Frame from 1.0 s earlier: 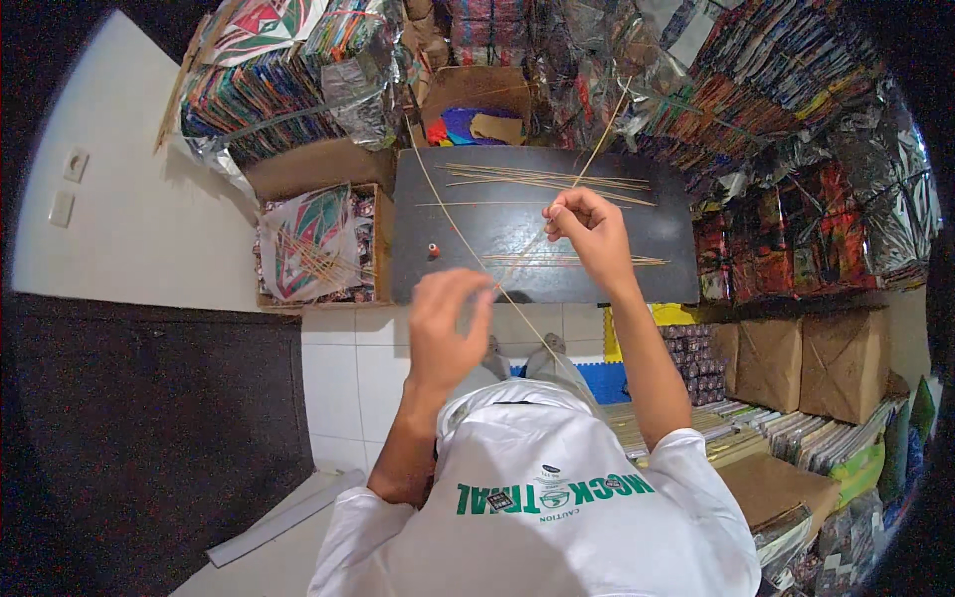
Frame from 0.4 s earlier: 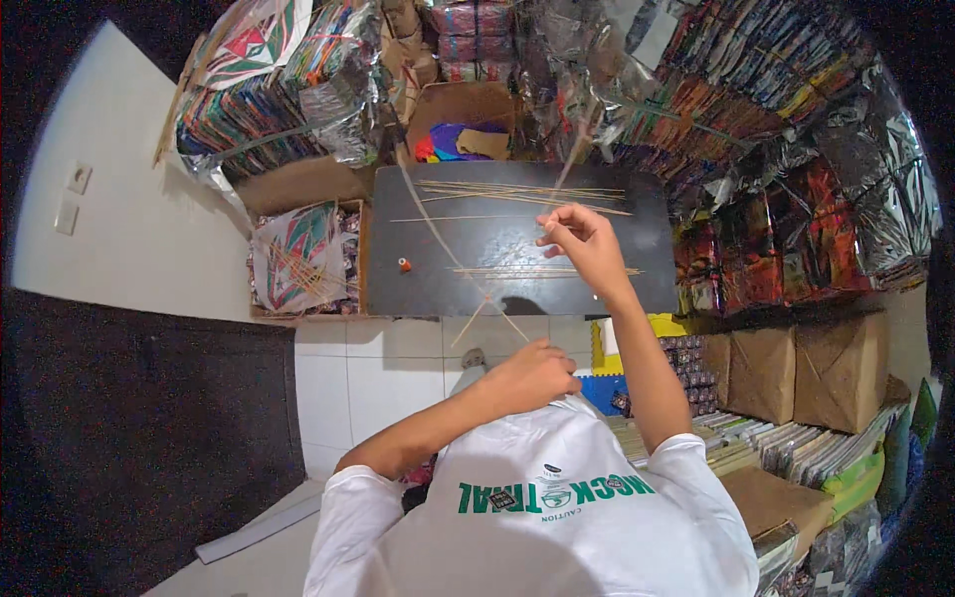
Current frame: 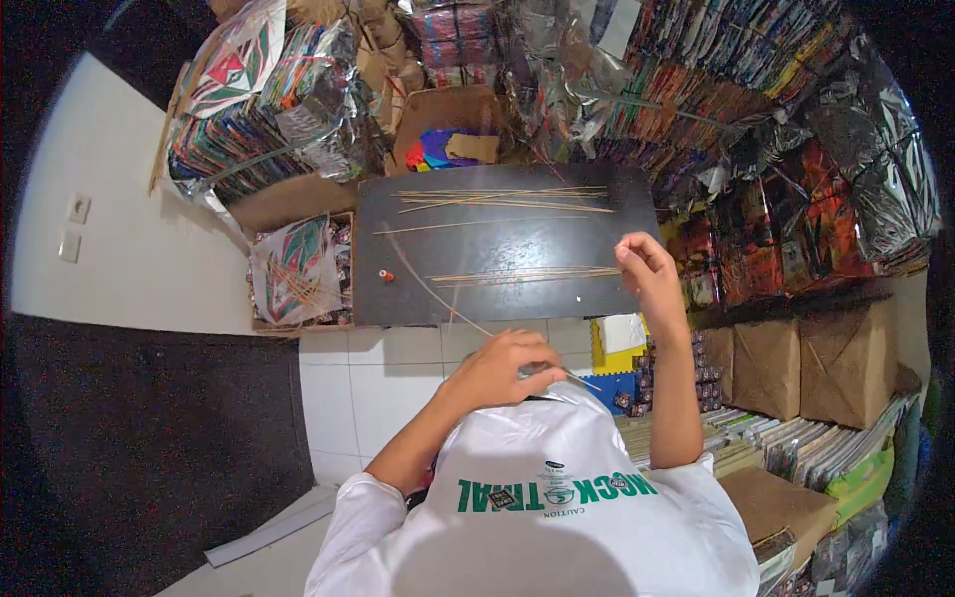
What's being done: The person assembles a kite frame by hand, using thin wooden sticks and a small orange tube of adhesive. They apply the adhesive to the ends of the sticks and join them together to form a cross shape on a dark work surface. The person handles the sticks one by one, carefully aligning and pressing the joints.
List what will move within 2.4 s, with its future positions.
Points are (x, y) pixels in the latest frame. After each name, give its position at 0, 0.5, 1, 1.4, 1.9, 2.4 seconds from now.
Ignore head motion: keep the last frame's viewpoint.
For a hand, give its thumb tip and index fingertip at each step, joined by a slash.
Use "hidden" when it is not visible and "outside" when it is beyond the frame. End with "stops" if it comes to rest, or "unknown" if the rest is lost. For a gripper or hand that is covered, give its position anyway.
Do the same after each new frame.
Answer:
crossed wooden stick kite frame: (454, 310) (493, 324) (480, 318) (454, 325) (476, 332) (477, 332)
left hand: (556, 377)/(555, 369) (580, 369)/(583, 366) (592, 360)/(593, 361) (584, 338)/(587, 338) (574, 318)/(577, 314) (570, 319)/(574, 312)
right hand: (618, 251)/(617, 252) (616, 273)/(614, 274) (604, 284)/(602, 284) (602, 290)/(600, 291) (595, 295)/(592, 292) (587, 303)/(585, 300)

